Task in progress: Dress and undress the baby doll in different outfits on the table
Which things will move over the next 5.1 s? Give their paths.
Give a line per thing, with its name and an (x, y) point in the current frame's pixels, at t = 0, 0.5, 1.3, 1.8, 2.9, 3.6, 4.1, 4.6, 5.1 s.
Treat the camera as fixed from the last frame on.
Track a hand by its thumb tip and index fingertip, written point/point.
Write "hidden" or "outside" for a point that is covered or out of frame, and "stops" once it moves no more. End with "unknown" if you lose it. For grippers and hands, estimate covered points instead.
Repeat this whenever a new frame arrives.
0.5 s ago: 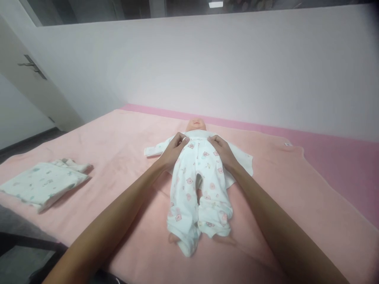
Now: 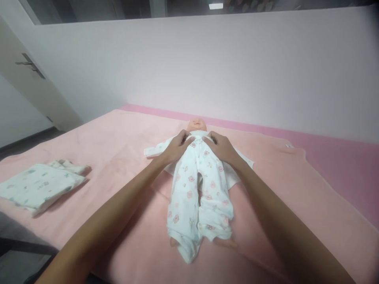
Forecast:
white baby pants with pink print: (198, 171) (198, 174) (198, 178) (199, 171) (197, 163) (196, 166) stops
baby doll: (198, 154) (198, 154) (198, 154) (198, 154) (198, 154) (198, 154) (200, 146) stops
left hand: (195, 137)/(190, 142) (192, 137)/(187, 142) (170, 248)/(167, 245) (182, 141)/(182, 142) (183, 148)/(183, 150) (182, 155)/(185, 150) (183, 146)/(188, 140) (187, 151)/(187, 146) (189, 151)/(185, 143)
right hand: (203, 138)/(211, 145) (209, 137)/(212, 142) (193, 260)/(199, 261) (214, 143)/(214, 142) (213, 146)/(213, 149) (215, 155)/(212, 152) (220, 150)/(215, 147) (216, 152)/(215, 147) (214, 150)/(216, 145)

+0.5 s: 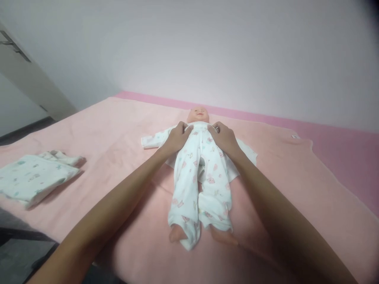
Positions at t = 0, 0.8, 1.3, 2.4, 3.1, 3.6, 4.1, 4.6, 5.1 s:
white baby pants with pink print: (198, 166) (197, 170) (198, 164) (197, 155) (196, 158) stops
left hand: (191, 127)/(186, 132) (167, 242)/(164, 239) (181, 131)/(181, 132) (182, 138)/(182, 141) (181, 146)/(184, 141) (182, 137)/(187, 130) (186, 142)/(186, 136) (188, 142)/(184, 134) (187, 138)/(183, 133)
right hand: (210, 127)/(213, 133) (191, 255)/(198, 256) (216, 133)/(216, 133) (214, 137)/(214, 140) (216, 146)/(213, 143) (221, 141)/(216, 138) (217, 144)/(216, 138) (214, 141)/(218, 136) (216, 138)/(218, 136)

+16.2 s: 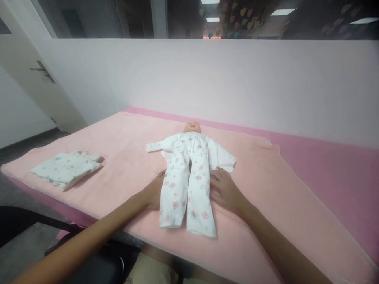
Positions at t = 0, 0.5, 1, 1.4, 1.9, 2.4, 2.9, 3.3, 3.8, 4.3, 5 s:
left hand: (184, 197)/(192, 178) (169, 234)/(183, 225) (175, 176)/(177, 171) (161, 160)/(160, 162) (162, 146)/(160, 152) (173, 170)/(174, 163) (167, 175)/(165, 175) (178, 133)/(172, 140) (194, 128)/(187, 134) (193, 168)/(193, 145) (176, 167)/(185, 160)
right hand: (210, 190)/(202, 182) (212, 186)/(206, 181) (213, 184)/(209, 185) (226, 171)/(229, 170) (232, 157)/(234, 165) (209, 167)/(210, 164) (210, 179)/(219, 187) (211, 138)/(216, 146) (196, 131)/(201, 137) (203, 137)/(206, 140) (197, 145)/(198, 144)

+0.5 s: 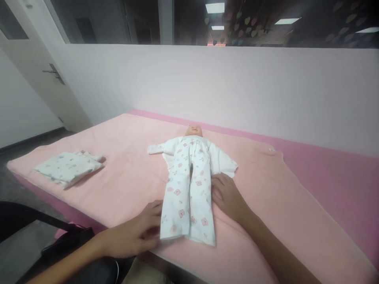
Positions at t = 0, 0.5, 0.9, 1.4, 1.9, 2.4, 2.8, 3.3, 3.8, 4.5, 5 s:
left hand: (167, 240)/(181, 230) (175, 179)/(178, 174) (162, 162)/(160, 164) (164, 148)/(161, 154) (173, 173)/(174, 165) (167, 178)/(165, 178) (180, 136)/(174, 142) (196, 131)/(189, 137) (194, 172)/(195, 149) (177, 170)/(186, 163) (166, 173)/(171, 171)
right hand: (213, 191)/(207, 186) (214, 190)/(210, 190) (228, 176)/(231, 175) (234, 162)/(236, 171) (210, 172)/(211, 168) (211, 184)/(220, 193) (213, 142)/(218, 150) (198, 134)/(203, 141) (205, 140)/(208, 144) (199, 148)/(200, 147) (197, 168)/(199, 169)

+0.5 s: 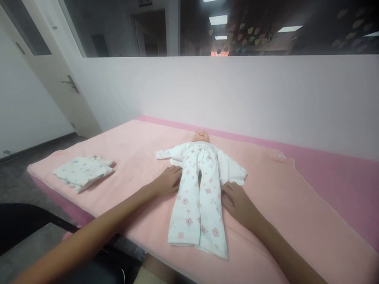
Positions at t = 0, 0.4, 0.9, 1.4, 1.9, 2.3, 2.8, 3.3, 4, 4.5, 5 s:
left hand: (184, 185)/(186, 180) (170, 167)/(168, 169) (172, 154)/(169, 160) (182, 178)/(183, 171) (176, 184)/(173, 183) (187, 142)/(182, 148) (203, 137)/(196, 142) (202, 178)/(203, 154) (186, 176)/(194, 169) (175, 178)/(180, 177) (171, 183)/(171, 183)
right hand: (223, 197)/(219, 197) (237, 183)/(240, 182) (243, 169)/(245, 178) (220, 178)/(220, 175) (220, 191)/(230, 200) (221, 147)/(226, 156) (205, 140)/(210, 147) (212, 146)/(215, 150) (207, 154)/(208, 153) (205, 174)/(208, 176) (206, 170)/(205, 173)

